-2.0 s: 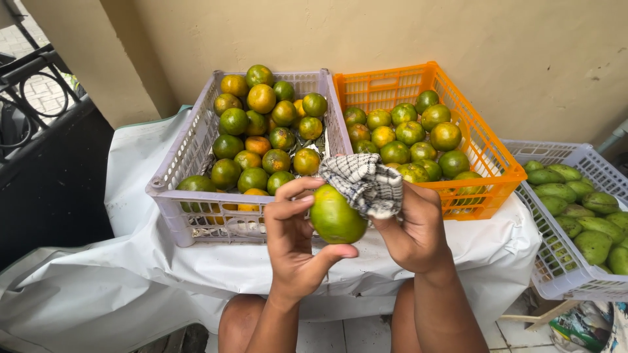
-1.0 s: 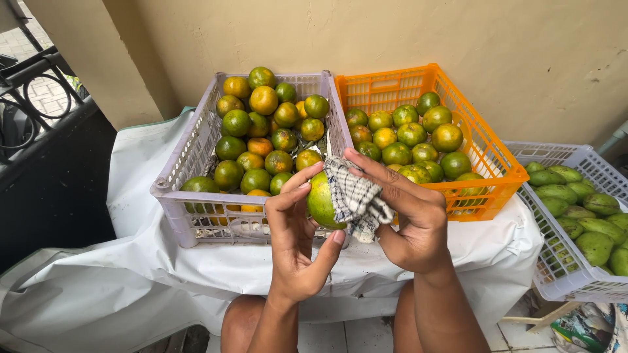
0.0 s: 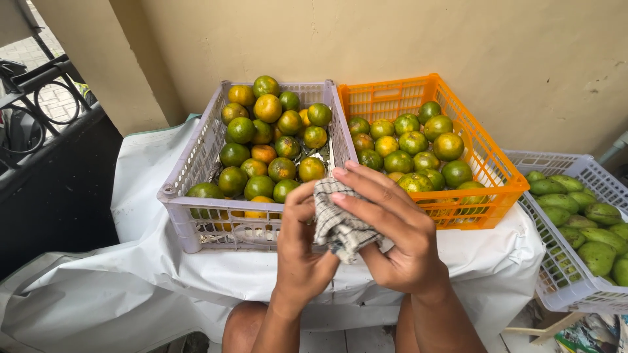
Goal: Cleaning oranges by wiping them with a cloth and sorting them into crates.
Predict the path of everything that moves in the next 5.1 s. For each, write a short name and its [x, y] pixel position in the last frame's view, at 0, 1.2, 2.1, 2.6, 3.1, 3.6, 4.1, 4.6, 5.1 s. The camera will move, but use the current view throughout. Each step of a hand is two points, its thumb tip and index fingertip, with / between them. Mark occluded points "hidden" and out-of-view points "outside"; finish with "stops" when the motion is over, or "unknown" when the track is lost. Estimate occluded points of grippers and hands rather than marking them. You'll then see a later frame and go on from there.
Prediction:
checkered cloth: [341, 222] [386, 191] [363, 223] [354, 186] [346, 215] [370, 169] [329, 227] [327, 210] [335, 185]
green orange with a yellow patch: hidden [371, 232] [341, 204] [319, 197] [325, 196] [332, 195] [310, 184] [302, 194] [292, 194]
left hand: [352, 239]/[327, 207] [382, 268]/[350, 213] [353, 232]/[334, 199] [341, 223]/[297, 186] [349, 228]/[326, 185] [347, 226]/[305, 185] [332, 223]/[293, 182] [330, 224]/[301, 172] [295, 207]/[274, 173]
right hand: [350, 238]/[333, 199] [396, 221]/[383, 211] [376, 244]/[352, 204] [357, 225]/[353, 181] [356, 238]/[337, 199] [369, 192]/[362, 191] [358, 249]/[326, 204] [344, 227]/[324, 185] [344, 194]/[327, 177]

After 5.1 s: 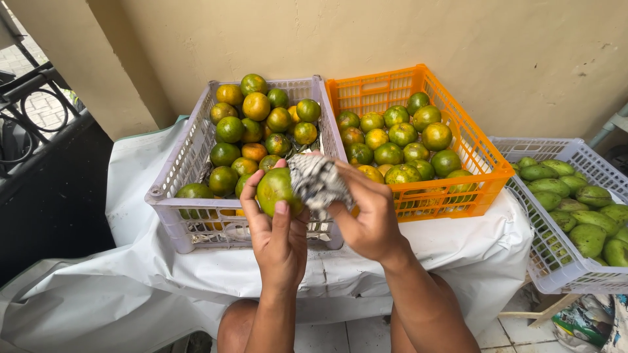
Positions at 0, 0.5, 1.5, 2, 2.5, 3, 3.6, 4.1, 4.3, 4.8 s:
checkered cloth: [317, 181] [325, 200] [336, 179] [357, 183] [336, 192] [365, 173] [317, 188] [367, 162] [352, 158] [310, 206]
green orange with a yellow patch: [279, 192] [295, 196] [329, 205] [342, 206] [312, 200] [348, 204] [294, 190] [354, 197] [343, 194] hidden
left hand: [281, 205]/[260, 173] [335, 216]/[323, 179] [336, 218]/[322, 181] [350, 227]/[335, 183] [332, 220]/[306, 170] [340, 225]/[325, 188] [300, 211]/[284, 184] [362, 232]/[333, 174] [353, 222]/[324, 174] [335, 231]/[307, 186]
right hand: [325, 190]/[308, 174] [325, 217]/[314, 186] [351, 193]/[335, 166] [369, 202]/[359, 163] [325, 211]/[326, 174] [378, 189]/[372, 168] [326, 213]/[313, 171] [388, 179]/[373, 163] [372, 177]/[357, 164] [316, 225]/[298, 187]

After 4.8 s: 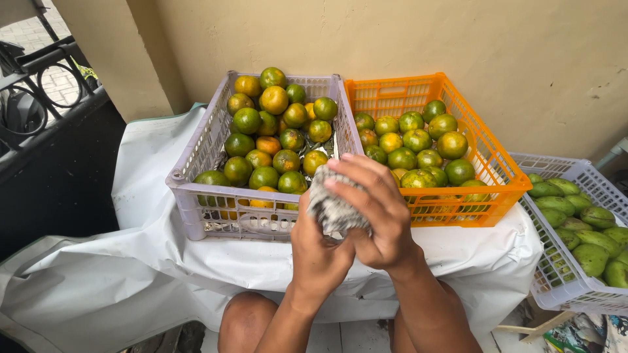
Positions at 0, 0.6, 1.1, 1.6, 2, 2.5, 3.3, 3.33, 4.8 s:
checkered cloth: [336, 203] [341, 197] [383, 197] [358, 211] [423, 130] [449, 158] [452, 163] [451, 164] [343, 125]
green orange with a yellow patch: hidden hidden [354, 196] [356, 181] [407, 127] hidden hidden hidden hidden
left hand: [353, 230]/[331, 184] [350, 220]/[321, 180] [361, 227]/[339, 188] [361, 216]/[348, 183] [377, 222]/[373, 192] [354, 206]/[351, 183] [353, 207]/[350, 187] [353, 207]/[350, 186] [255, 193]/[247, 175]
right hand: [340, 223]/[325, 183] [343, 228]/[343, 170] [344, 232]/[376, 179] [359, 228]/[356, 164] [401, 147]/[421, 108] [452, 183]/[451, 168] [468, 178]/[455, 174] [468, 178]/[452, 173] [369, 136]/[326, 104]

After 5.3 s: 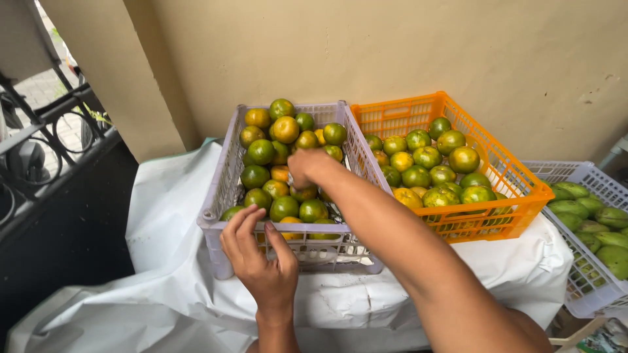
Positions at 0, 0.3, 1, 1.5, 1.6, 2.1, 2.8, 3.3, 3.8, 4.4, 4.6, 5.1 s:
checkered cloth: [318, 177] [300, 187] [319, 156] [437, 207] [456, 210] [448, 206] [423, 233] [430, 234] stops
dark green orange: [313, 211] [313, 211] [294, 178] [355, 210] [362, 204] [373, 201] [385, 221] [386, 218] [401, 221] stops
left hand: [270, 229]/[263, 211] [270, 230]/[263, 212] [311, 227]/[276, 198] [373, 222]/[341, 192] [378, 218]/[351, 187] [383, 209]/[359, 172] [398, 242]/[370, 195] [401, 244]/[370, 193] [411, 251]/[395, 196] [409, 247]/[387, 194] [408, 247]/[389, 194] [413, 251]/[399, 199]
right hand: [299, 191]/[305, 175] [300, 206]/[316, 189] [302, 187]/[302, 161] [407, 209]/[416, 161] [437, 203]/[448, 159] [438, 205]/[454, 187] [406, 235]/[416, 208] [415, 239]/[421, 210] [411, 240]/[421, 207] stops

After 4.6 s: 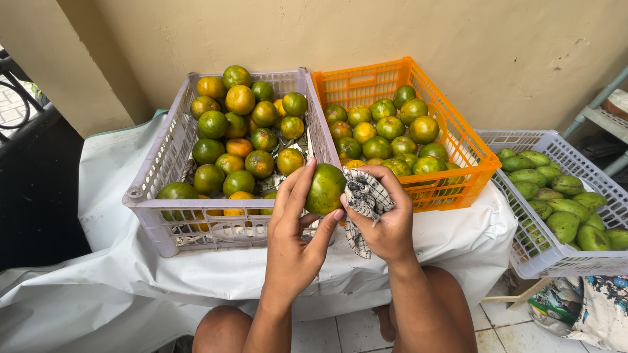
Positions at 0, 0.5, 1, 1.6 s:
checkered cloth: [366, 199] [365, 201] [365, 204] [385, 195]
left hand: [339, 216]/[316, 162] [343, 220]/[323, 166] [343, 223]/[328, 175] [337, 217]/[314, 167]
right hand: [344, 204]/[355, 176] [344, 208]/[359, 178] [344, 207]/[359, 179] [358, 197]/[375, 170]

